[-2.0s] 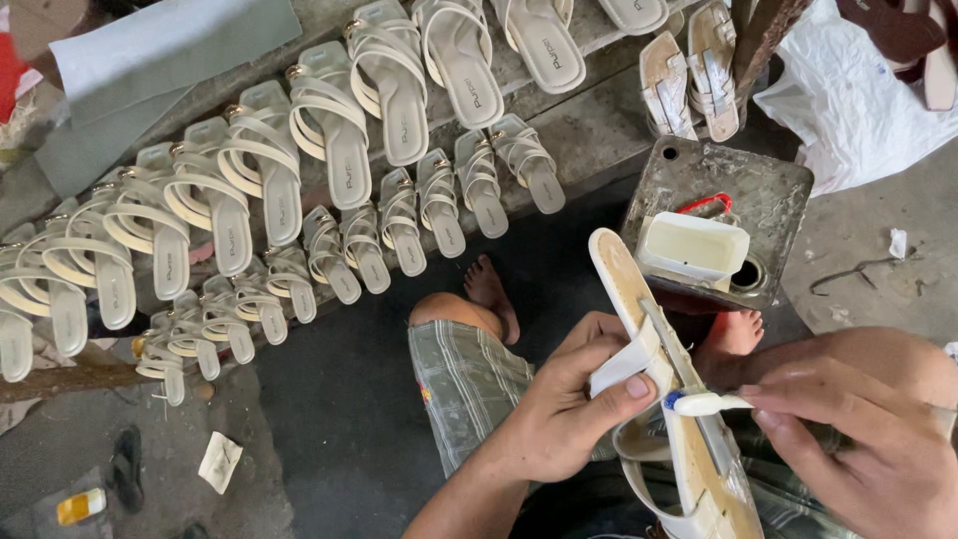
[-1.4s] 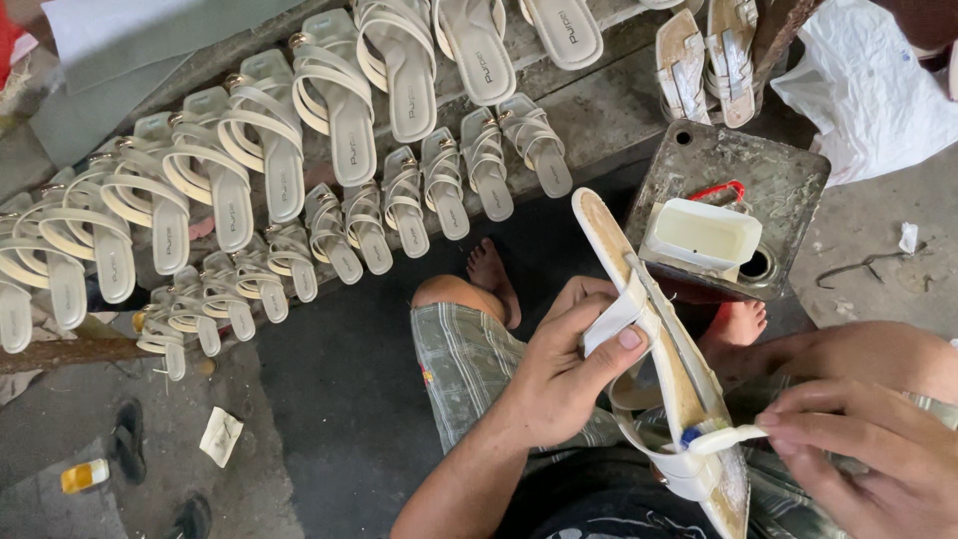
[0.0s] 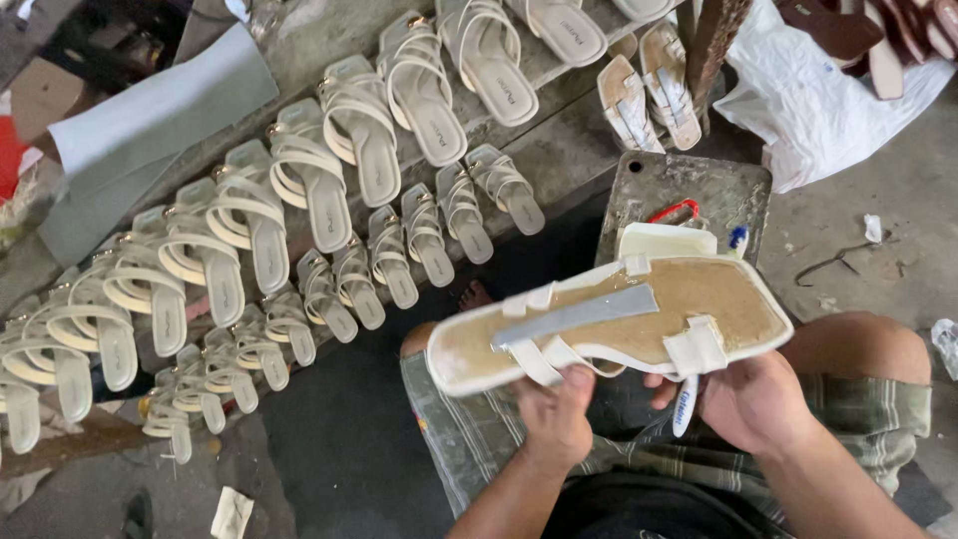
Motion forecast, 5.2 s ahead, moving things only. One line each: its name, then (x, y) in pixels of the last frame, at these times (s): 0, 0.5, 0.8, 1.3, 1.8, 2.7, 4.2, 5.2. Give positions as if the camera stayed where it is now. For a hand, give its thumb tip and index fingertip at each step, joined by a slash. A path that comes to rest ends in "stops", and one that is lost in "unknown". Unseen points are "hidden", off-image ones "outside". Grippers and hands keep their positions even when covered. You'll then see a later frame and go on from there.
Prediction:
white and blue toothbrush: (698, 374) (747, 237) (734, 230) (714, 221) (760, 185) (759, 196) (777, 213) (758, 189)
cream strappy sandal with tan underside: (611, 322) (633, 306) (656, 284) (647, 262) (555, 147) (585, 135) (581, 146) (581, 146)
square metal glue can with white tub on top: (689, 217) (689, 217) (689, 217) (689, 217) (689, 217) (689, 217) (693, 234) (674, 266)
left hand: (580, 366)/(538, 307) (668, 430)/(613, 360) (630, 367)/(585, 283) (634, 314)/(596, 213) (584, 171)/(517, 143) (610, 149)/(556, 123) (602, 202)/(586, 201) (548, 256)/(547, 263)
right hand: (729, 327)/(672, 321) (715, 283)/(700, 246) (704, 272)/(692, 253) (690, 245)/(677, 226) (722, 199)/(734, 209) (720, 221)/(719, 221) (737, 222)/(777, 242) (720, 227)/(764, 222)

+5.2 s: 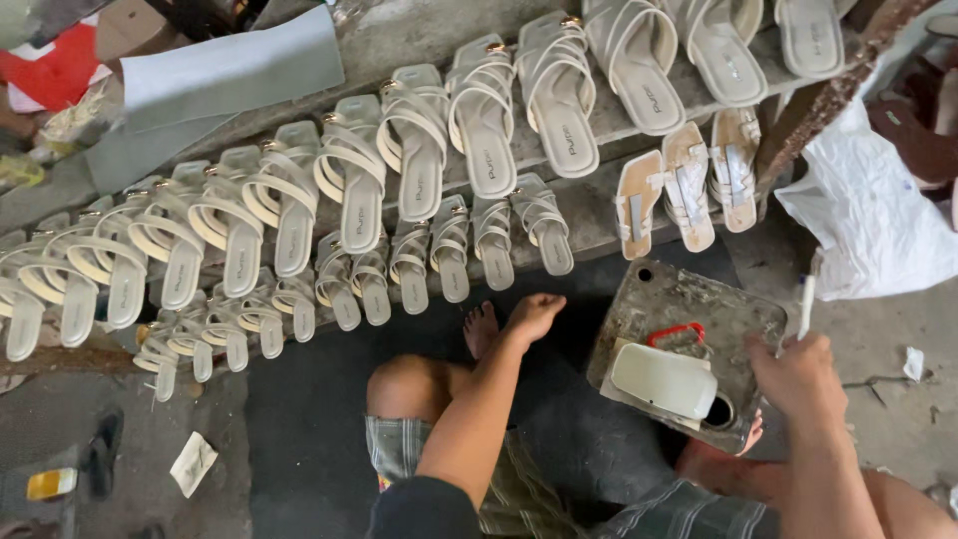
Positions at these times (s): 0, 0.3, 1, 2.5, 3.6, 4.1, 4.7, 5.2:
white and blue toothbrush: (805, 311) (816, 316) (616, 458) (670, 403) outside outside outside (644, 521)
cream strappy sandal with tan underside: (543, 223) (541, 207) (565, 412) (484, 476) (525, 492) (517, 517) outside outside
square metal glue can with white tub on top: (689, 353) (662, 343) stops
left hand: (566, 296)/(563, 300) (556, 241)/(553, 237) (521, 450)/(542, 463) (525, 510)/(484, 422) outside/(544, 538) outside/(528, 521) outside/(537, 482) (511, 500)/(542, 398)
right hand: (750, 336)/(799, 346) (759, 329)/(792, 354) (590, 476)/(599, 464) (684, 428)/(684, 404) outside outside outside outside/(654, 522)

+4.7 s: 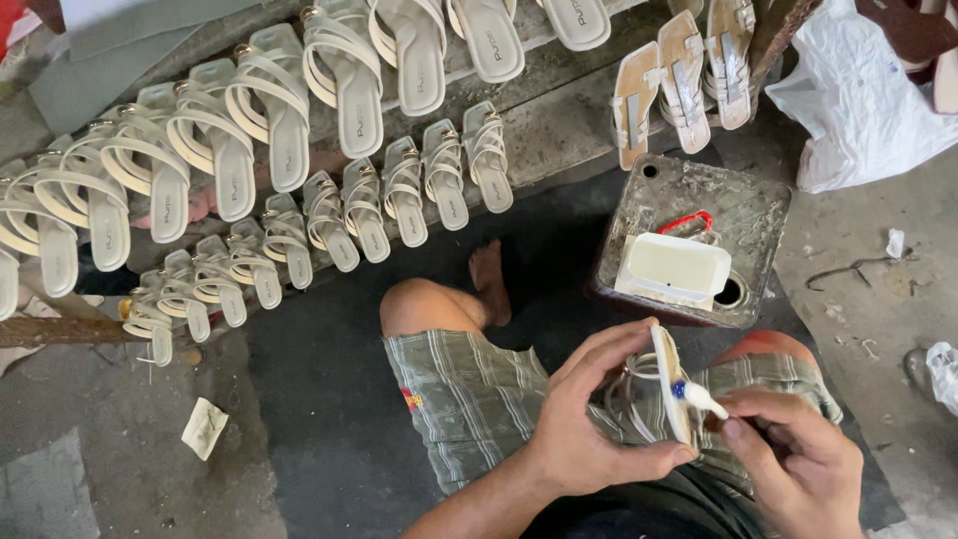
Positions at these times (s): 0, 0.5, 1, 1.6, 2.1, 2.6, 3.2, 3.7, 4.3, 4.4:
white and blue toothbrush: (724, 413) (739, 372) (729, 341) (721, 383) (721, 412) (726, 380) (785, 369) (712, 264) (711, 378) (712, 381)
cream strappy sandal with tan underside: (662, 386) (648, 391) (668, 421) (665, 412) (662, 405) (666, 425) (644, 424) (603, 372) (664, 401) (663, 403)
left hand: (684, 458)/(647, 336) (630, 350)/(625, 271) (652, 427)/(662, 314) (651, 402)/(660, 304) (634, 362)/(645, 288) (641, 395)/(667, 311) (586, 511)/(644, 356) (571, 386)/(593, 305) (659, 458)/(640, 327) (662, 461)/(640, 328)
right hand: (735, 427)/(735, 406) (752, 392)/(749, 371) (731, 353)/(739, 334) (727, 393)/(736, 376) (728, 421)/(733, 405) (738, 385)/(741, 364) (794, 380)/(801, 362) (723, 275)/(720, 263) (722, 391)/(719, 371) (723, 392)/(721, 371)

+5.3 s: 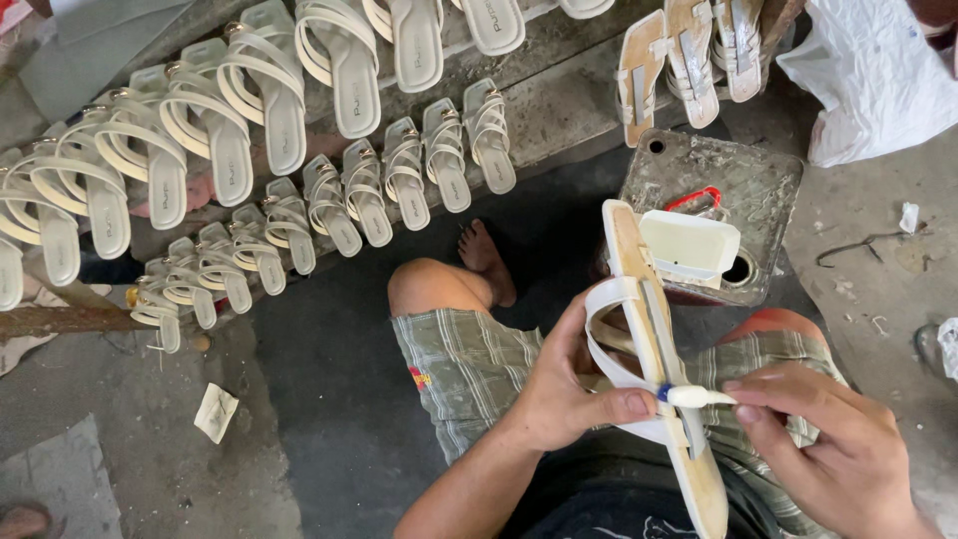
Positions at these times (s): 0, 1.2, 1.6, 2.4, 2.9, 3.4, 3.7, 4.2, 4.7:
white and blue toothbrush: (726, 398) (747, 417) (739, 420) (780, 382) (740, 254) (750, 320) (695, 397) (701, 406) (719, 372)
cream strappy sandal with tan underside: (656, 362) (636, 339) (635, 334) (675, 311) (592, 310) (614, 317) (644, 329) (641, 318) (664, 331)
left hand: (650, 406)/(631, 290) (638, 367)/(604, 272) (626, 353)/(600, 270) (668, 383)/(636, 284) (602, 335)/(568, 278) (607, 341)/(587, 335) (640, 368)/(627, 360) (639, 348)/(625, 335) (656, 379)/(640, 295)
right hand: (746, 409)/(744, 389) (766, 423)/(760, 399) (757, 436)/(756, 411) (723, 354)/(751, 350) (716, 258)/(706, 249) (781, 349)/(777, 330) (707, 418)/(699, 389) (706, 416)/(709, 398) (727, 387)/(731, 365)

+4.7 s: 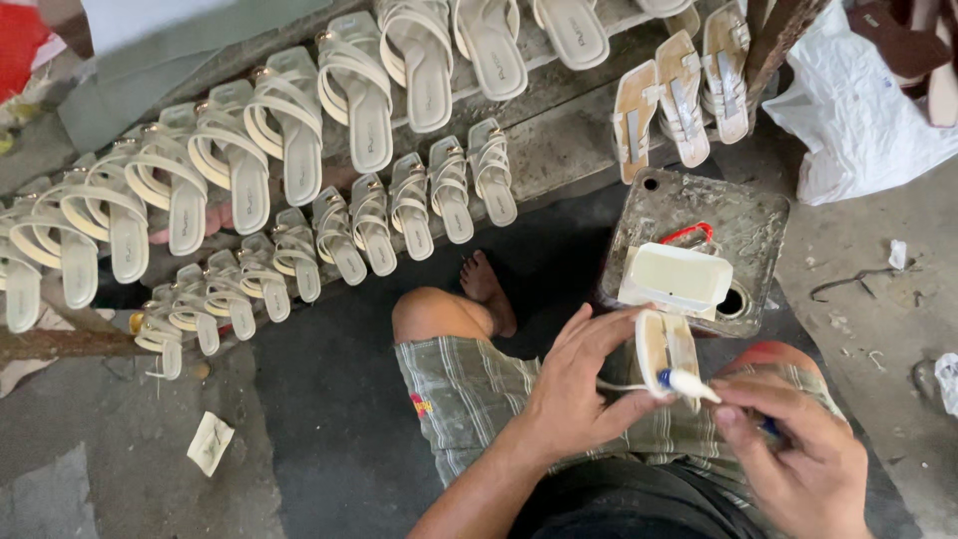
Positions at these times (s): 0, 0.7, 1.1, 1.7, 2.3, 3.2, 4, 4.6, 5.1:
white and blue toothbrush: (716, 397) (721, 355) (723, 362) (736, 384) (722, 330) (749, 308) (725, 415) (741, 437) (741, 420)
cream strappy sandal with tan underside: (662, 356) (676, 407) (667, 401) (664, 396) (671, 404) (626, 397) (670, 416) stops
left hand: (656, 403)/(638, 323) (669, 421)/(657, 310) (653, 393)/(644, 291) (645, 388)/(633, 292) (642, 378)/(643, 300) (592, 367)/(609, 350) (649, 408)/(664, 394) (648, 406)/(663, 387) (655, 407)/(668, 398)
right hand: (724, 411)/(727, 390) (728, 371)/(732, 348) (733, 377)/(743, 356) (751, 390)/(756, 372) (742, 344)/(738, 329) (756, 311)/(749, 298) (736, 424)/(738, 402) (762, 438)/(759, 421) (765, 427)/(767, 413)

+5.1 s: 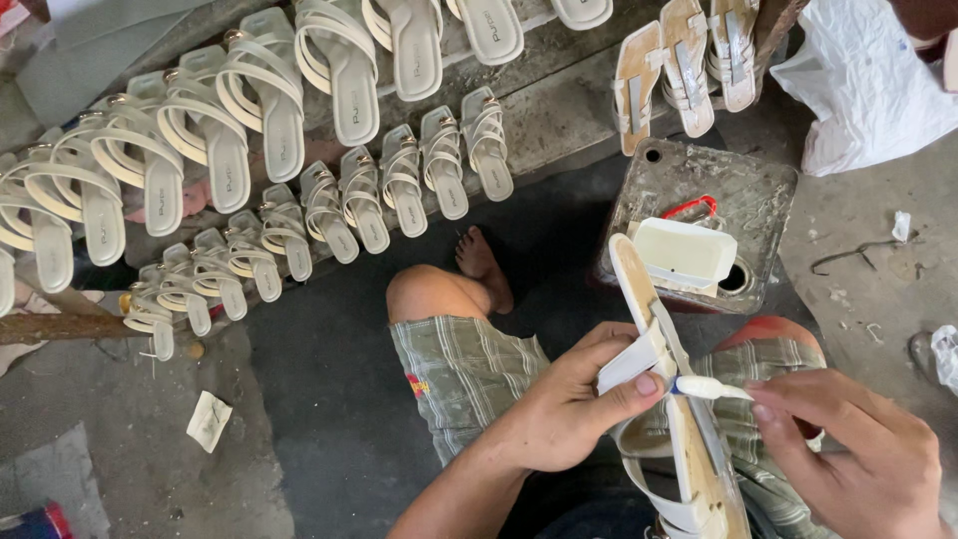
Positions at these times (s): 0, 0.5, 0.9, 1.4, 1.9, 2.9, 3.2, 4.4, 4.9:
white and blue toothbrush: (741, 394) (741, 440) (746, 446) (748, 458) (750, 468) (809, 267) (831, 264) (903, 173) (885, 185)
cream strappy sandal with tan underside: (674, 389) (664, 378) (660, 375) (654, 374) (648, 365) (648, 317) (679, 292) (580, 89) (588, 78)
left hand: (654, 383)/(668, 372) (642, 359)/(658, 342) (638, 356)/(652, 340) (630, 344)/(644, 330) (621, 327)/(631, 313) (624, 393)/(575, 313) (619, 418)/(599, 338) (605, 118)/(548, 74) (607, 111)/(561, 76)
right hand: (766, 401)/(768, 388) (752, 443)/(764, 424) (761, 455)/(765, 432) (768, 453)/(771, 440) (769, 464)/(763, 445) (753, 315)/(749, 272) (756, 322)/(761, 296) (830, 188)/(847, 203) (817, 203)/(843, 208)

